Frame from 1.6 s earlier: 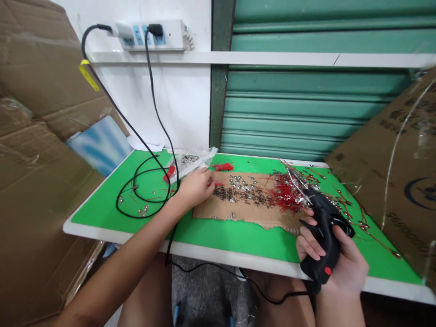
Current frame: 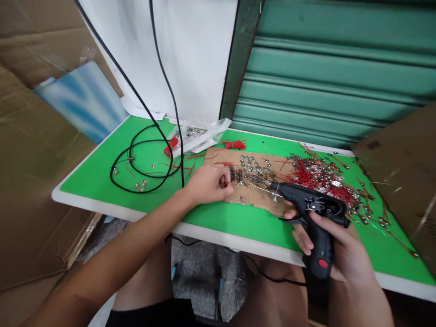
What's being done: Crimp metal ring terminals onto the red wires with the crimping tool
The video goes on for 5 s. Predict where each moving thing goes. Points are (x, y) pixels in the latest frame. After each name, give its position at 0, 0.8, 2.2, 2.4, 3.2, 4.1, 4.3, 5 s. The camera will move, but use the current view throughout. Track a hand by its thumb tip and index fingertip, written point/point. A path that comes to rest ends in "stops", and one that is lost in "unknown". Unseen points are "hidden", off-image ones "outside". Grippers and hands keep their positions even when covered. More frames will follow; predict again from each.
right hand: (306, 212)/(293, 210) (297, 212)/(287, 222) (290, 215)/(281, 224) (289, 216)/(286, 229) (296, 215)/(286, 216) (295, 213)/(286, 220) (294, 214)/(285, 222) (294, 214)/(285, 224)

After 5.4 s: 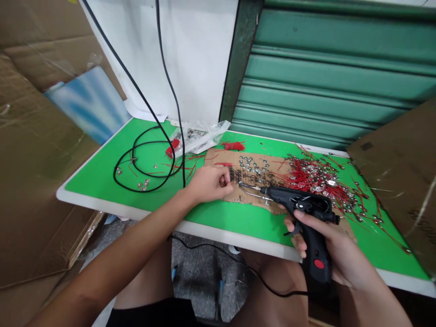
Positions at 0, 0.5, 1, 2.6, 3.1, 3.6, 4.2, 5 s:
black soldering gun: (307, 206) (306, 208) (305, 207) (306, 208) (314, 210) (345, 209) (344, 208) (359, 219)
right hand: (290, 213)/(289, 221) (290, 210)/(282, 214) (292, 211)/(284, 216) (295, 211)/(282, 209) (306, 215)/(289, 210) (345, 218)/(330, 208) (345, 210)/(324, 201) (362, 224)/(342, 210)

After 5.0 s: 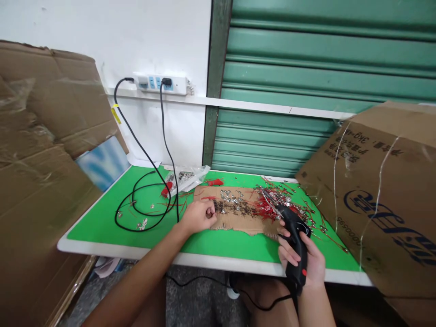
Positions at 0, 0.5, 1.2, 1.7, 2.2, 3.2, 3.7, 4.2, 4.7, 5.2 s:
black soldering gun: (294, 227) (297, 227) (300, 224) (296, 224) (295, 225) (293, 225) (292, 225) (292, 225) (284, 224) (269, 228)
short red wire: hidden hidden hidden hidden hidden hidden hidden (208, 198) (210, 201) (214, 211)
left hand: (212, 217)/(211, 216) (214, 213)/(213, 215) (244, 198)/(239, 205) (238, 208)/(236, 208) (237, 218)/(238, 218) (233, 218)/(235, 219) (234, 217)/(233, 216) (205, 199)/(204, 199) (208, 201)/(207, 201) (211, 214)/(213, 213)
right hand: (295, 230)/(285, 222) (301, 235)/(292, 221) (305, 234)/(296, 221) (301, 233)/(291, 219) (301, 232)/(289, 220) (299, 231)/(288, 219) (298, 231)/(287, 219) (296, 229)/(285, 221) (283, 226)/(272, 222) (263, 232)/(256, 232)

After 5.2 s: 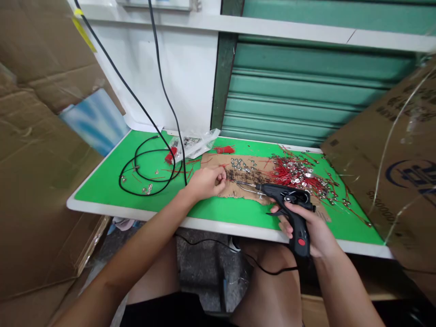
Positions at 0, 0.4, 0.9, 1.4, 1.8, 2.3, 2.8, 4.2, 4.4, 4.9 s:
black soldering gun: (291, 199) (289, 198) (287, 199) (288, 199) (289, 199) (289, 198) (290, 199) (288, 199) (289, 199) (308, 193)
right hand: (283, 202)/(272, 202) (280, 202)/(271, 207) (278, 201)/(269, 208) (277, 203)/(272, 210) (277, 202)/(270, 212) (277, 201)/(273, 214) (275, 201)/(274, 214) (276, 202)/(269, 211) (276, 203)/(269, 211) (309, 198)/(296, 191)

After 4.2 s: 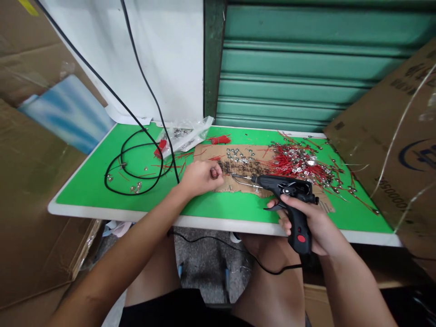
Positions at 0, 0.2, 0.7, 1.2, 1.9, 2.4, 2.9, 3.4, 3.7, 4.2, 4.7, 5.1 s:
black soldering gun: (290, 191) (291, 191) (312, 183) (323, 183) (334, 186) (341, 185) (333, 184) (328, 183) (329, 182) (323, 183) (321, 183) (318, 182)
left hand: (217, 179)/(219, 178) (217, 179)/(219, 178) (218, 179)/(220, 178) (218, 179)/(220, 178) (223, 178)/(223, 179) (261, 148)/(260, 156) (251, 159)/(247, 159) (253, 161)/(245, 162) (248, 155)/(241, 155) (227, 160)/(229, 158) (226, 163)/(231, 165) (231, 170)/(235, 172)
right hand: (277, 195)/(269, 205) (277, 196)/(268, 205) (314, 188)/(299, 182) (326, 188)/(310, 179) (340, 190)/(324, 181) (350, 194)/(335, 182) (344, 194)/(327, 179) (337, 191)/(320, 177) (337, 191)/(320, 177) (334, 191)/(318, 176) (327, 189)/(316, 175) (324, 187)/(312, 175)

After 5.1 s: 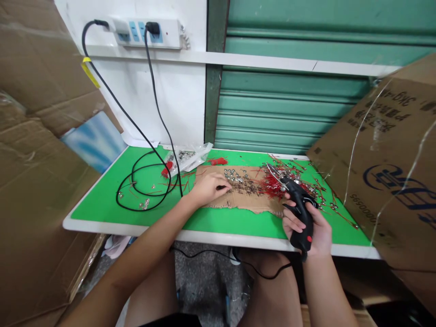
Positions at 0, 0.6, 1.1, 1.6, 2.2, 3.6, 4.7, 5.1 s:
black soldering gun: (298, 199) (299, 199) (298, 199) (297, 199) (295, 201) (271, 203) stops
short red wire: hidden hidden hidden (212, 179) (214, 178) (214, 194) stops
left hand: (228, 188)/(231, 190) (220, 189)/(224, 187) (224, 188)/(224, 187) (209, 178)/(209, 179) (212, 178)/(208, 186) (211, 196)/(211, 195) stops
right hand: (303, 204)/(294, 193) (303, 204)/(295, 193) (303, 204)/(291, 192) (301, 203)/(293, 192) (295, 202)/(283, 197) (262, 205)/(256, 214) (256, 204)/(257, 218) (256, 206)/(256, 217)

